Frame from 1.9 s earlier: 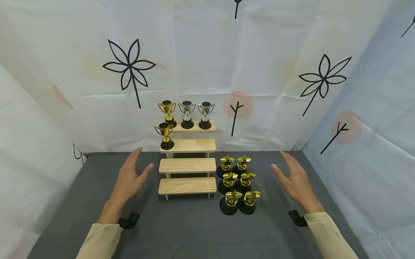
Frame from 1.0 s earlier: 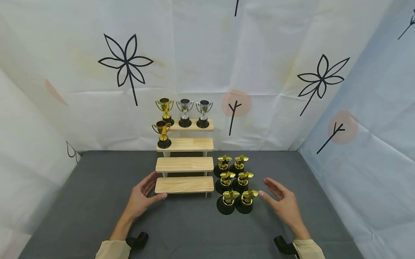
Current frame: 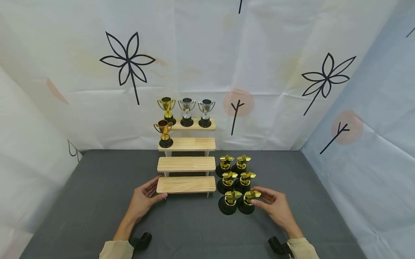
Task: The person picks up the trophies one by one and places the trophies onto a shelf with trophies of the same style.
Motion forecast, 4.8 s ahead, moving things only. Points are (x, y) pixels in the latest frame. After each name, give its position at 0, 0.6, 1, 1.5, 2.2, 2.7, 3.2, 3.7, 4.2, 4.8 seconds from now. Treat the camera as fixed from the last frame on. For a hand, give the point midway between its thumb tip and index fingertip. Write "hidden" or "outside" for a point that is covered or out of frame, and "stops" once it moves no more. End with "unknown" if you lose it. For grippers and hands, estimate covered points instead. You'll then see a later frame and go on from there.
gold star trophy with black base: (248, 202) (248, 201) (252, 200) (260, 192) (248, 177) (231, 163) (210, 150) (196, 139) (189, 137) (186, 136)
right hand: (252, 196) (251, 196) (257, 193) (266, 184) (255, 167) (235, 153) (211, 139) (195, 127) (186, 126) (184, 125)

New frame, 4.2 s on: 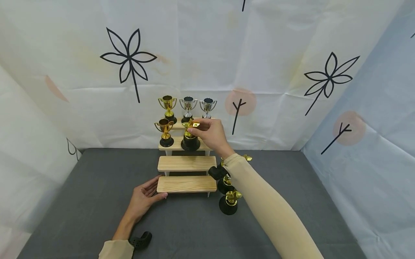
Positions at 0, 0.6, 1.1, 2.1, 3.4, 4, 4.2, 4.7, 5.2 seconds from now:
right hand: (188, 126) (185, 124) (184, 124) (203, 131) (229, 169) (237, 185) (238, 188) (236, 193) (234, 195)

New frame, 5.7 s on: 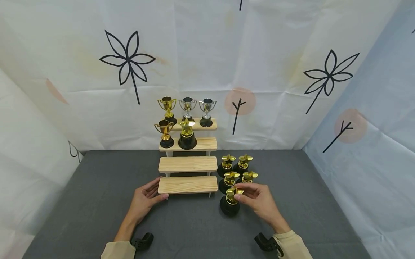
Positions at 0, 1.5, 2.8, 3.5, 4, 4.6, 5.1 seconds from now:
gold star trophy with black base: (230, 201) (220, 161) (208, 136) stops
right hand: (234, 192) (222, 149) (209, 123) (208, 124) (208, 124) (220, 129) (230, 144)

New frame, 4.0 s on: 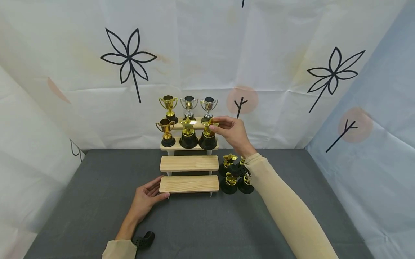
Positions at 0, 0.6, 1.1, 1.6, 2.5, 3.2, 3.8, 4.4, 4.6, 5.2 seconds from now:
gold star trophy with black base: (246, 183) (246, 183) (246, 183) (246, 183) (246, 183) (247, 183) (248, 182) (252, 179) (253, 177) (255, 175)
right hand: (210, 123) (222, 128) (231, 143) (241, 155) (251, 171) (252, 177) (253, 176) (259, 173) (260, 171) (261, 168)

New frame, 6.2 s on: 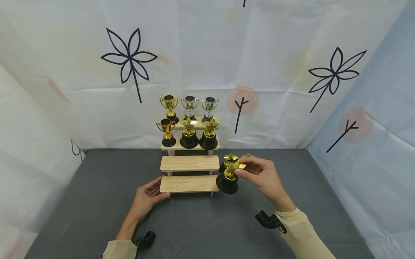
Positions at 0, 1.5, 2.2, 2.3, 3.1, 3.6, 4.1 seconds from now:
gold star trophy with black base: (229, 178) (190, 163) (179, 160) (177, 159) (172, 158) stops
right hand: (236, 169) (192, 154) (179, 149) (176, 149) (170, 149) stops

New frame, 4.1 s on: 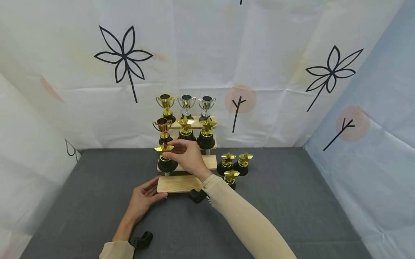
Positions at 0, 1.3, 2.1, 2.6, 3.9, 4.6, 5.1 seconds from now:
gold star trophy with black base: (229, 180) (229, 180) (229, 180) (229, 180) (229, 182) (231, 178) (231, 170)
right hand: (164, 149) (192, 157) (223, 162) (234, 164) (231, 174) (234, 169) (235, 161)

